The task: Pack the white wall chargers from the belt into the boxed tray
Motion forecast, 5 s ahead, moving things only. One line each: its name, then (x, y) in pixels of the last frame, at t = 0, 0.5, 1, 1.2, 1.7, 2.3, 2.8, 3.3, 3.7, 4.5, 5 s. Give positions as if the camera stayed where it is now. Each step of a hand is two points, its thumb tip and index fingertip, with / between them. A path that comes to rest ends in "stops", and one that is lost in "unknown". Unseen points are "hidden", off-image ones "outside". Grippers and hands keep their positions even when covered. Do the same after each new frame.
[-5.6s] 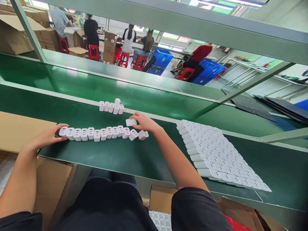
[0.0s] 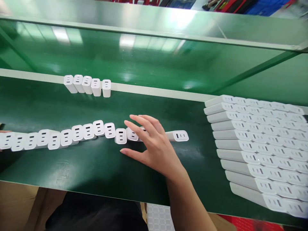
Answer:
white wall charger: (19, 141) (19, 141) (19, 141) (19, 141) (19, 141) (19, 141) (19, 141) (19, 141) (19, 141) (19, 141) (16, 154)
white wall charger: (31, 141) (31, 141) (31, 141) (31, 141) (31, 141) (31, 141) (31, 141) (31, 141) (30, 144) (80, 171) (80, 171)
white wall charger: (54, 140) (54, 140) (54, 140) (54, 140) (54, 140) (53, 144) (76, 169) (74, 180) (87, 174) (90, 174) (89, 172)
white wall charger: (121, 136) (121, 138) (120, 138) (120, 138) (119, 139) (117, 140) (105, 157) (93, 171) (96, 173) stops
right hand: (123, 146)/(126, 124) (119, 143)/(120, 130) (119, 143)/(119, 131) (119, 143)/(118, 131) (118, 144)/(116, 131) (117, 146)/(114, 131) (106, 159)/(103, 150) (90, 179)/(78, 171) (92, 177)/(82, 171) (93, 173)/(82, 168) (93, 171)/(80, 167)

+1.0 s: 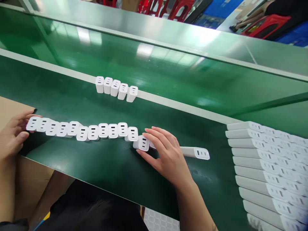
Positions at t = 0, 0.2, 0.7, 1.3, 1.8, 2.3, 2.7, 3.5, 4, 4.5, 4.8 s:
white wall charger: (43, 124) (43, 124) (43, 124) (43, 124) (43, 124) (43, 124) (43, 124) (43, 124) (45, 137) (82, 166) (82, 166)
white wall charger: (52, 128) (52, 128) (52, 128) (52, 128) (52, 128) (52, 128) (56, 130) (99, 165) stops
white wall charger: (82, 133) (82, 133) (82, 133) (81, 135) (97, 163) (97, 173) (106, 170) stops
white wall charger: (143, 143) (142, 143) (141, 144) (140, 144) (127, 158) (114, 169) (116, 171) (117, 172) stops
left hand: (33, 129)/(32, 110) (41, 130)/(30, 113) (50, 135)/(28, 114) (78, 147)/(73, 136) (95, 180)/(95, 169) (87, 180)/(89, 167) (57, 142)/(51, 134) (60, 155)/(55, 143) (43, 150)/(41, 142) (80, 181)/(80, 172) (90, 180)/(81, 150)
right hand: (141, 147)/(143, 135) (140, 147)/(141, 135) (139, 148)/(140, 135) (138, 150)/(138, 135) (127, 160)/(126, 150) (108, 176)/(99, 165) (109, 174)/(101, 166) (111, 170)/(102, 163) (111, 168)/(101, 162) (110, 173)/(102, 161) (110, 176)/(105, 158)

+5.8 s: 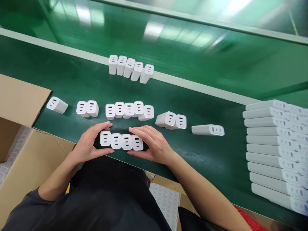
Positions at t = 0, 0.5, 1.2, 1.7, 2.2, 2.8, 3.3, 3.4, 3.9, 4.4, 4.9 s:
left hand: (112, 150)/(110, 123) (112, 149)/(111, 124) (112, 147)/(113, 131) (112, 148)/(111, 129) (104, 149)/(104, 124) (106, 148)/(107, 126) (107, 147)/(108, 125) (106, 147)/(108, 125) (108, 147)/(110, 128) (109, 147)/(112, 130) (109, 149)/(111, 130)
right hand: (128, 151)/(129, 129) (128, 150)/(127, 131) (128, 149)/(126, 131) (128, 152)/(126, 128) (110, 156)/(107, 130) (152, 114)/(148, 115) (145, 123)/(139, 121) (141, 131)/(135, 125) (131, 143)/(125, 135) (129, 146)/(124, 136) (132, 134)/(128, 123)

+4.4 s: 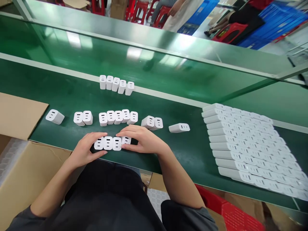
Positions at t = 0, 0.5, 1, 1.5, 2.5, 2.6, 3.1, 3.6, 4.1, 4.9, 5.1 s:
white wall charger: (118, 116) (118, 116) (119, 121) (121, 126) (124, 129) (124, 129) (136, 131) (135, 143) stops
right hand: (122, 146)/(117, 138) (123, 135)/(120, 128) (123, 132)/(120, 126) (128, 127)/(125, 123) (125, 131)/(125, 124) (125, 132)/(125, 124) (137, 133)/(138, 127) (134, 149)/(133, 137) (136, 133)/(138, 135) (137, 125)/(133, 122) (136, 122)/(134, 124)

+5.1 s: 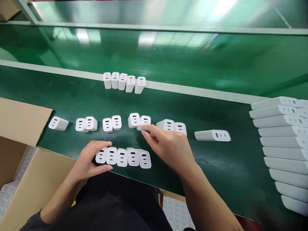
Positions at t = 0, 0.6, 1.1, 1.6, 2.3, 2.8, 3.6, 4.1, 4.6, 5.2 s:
right hand: (147, 130)/(144, 131) (153, 135)/(150, 137) (145, 151)/(141, 144) (142, 159)/(138, 150) (142, 158)/(137, 153) (142, 150)/(139, 148) (140, 156)/(137, 148) (139, 164)/(134, 151) (138, 164)/(133, 151) (138, 153)/(135, 146)

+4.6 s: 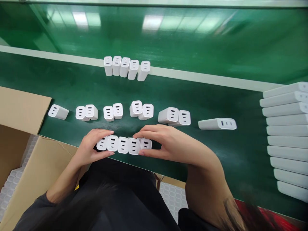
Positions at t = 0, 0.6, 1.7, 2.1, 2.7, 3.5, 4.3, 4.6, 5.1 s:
white wall charger: (170, 116) (170, 116) (170, 116) (170, 116) (168, 116) (161, 127) (157, 149) stops
left hand: (113, 149)/(113, 133) (111, 148)/(113, 133) (110, 147)/(111, 133) (110, 147)/(110, 132) (104, 147)/(104, 131) (106, 147)/(107, 131) stops
right hand: (139, 151)/(134, 139) (140, 140)/(136, 134) (157, 125)/(149, 124) (196, 99)/(183, 97) (168, 124)/(166, 111) (162, 135)/(157, 123) (160, 161)/(147, 141) (158, 153)/(152, 139) (157, 141)/(155, 139)

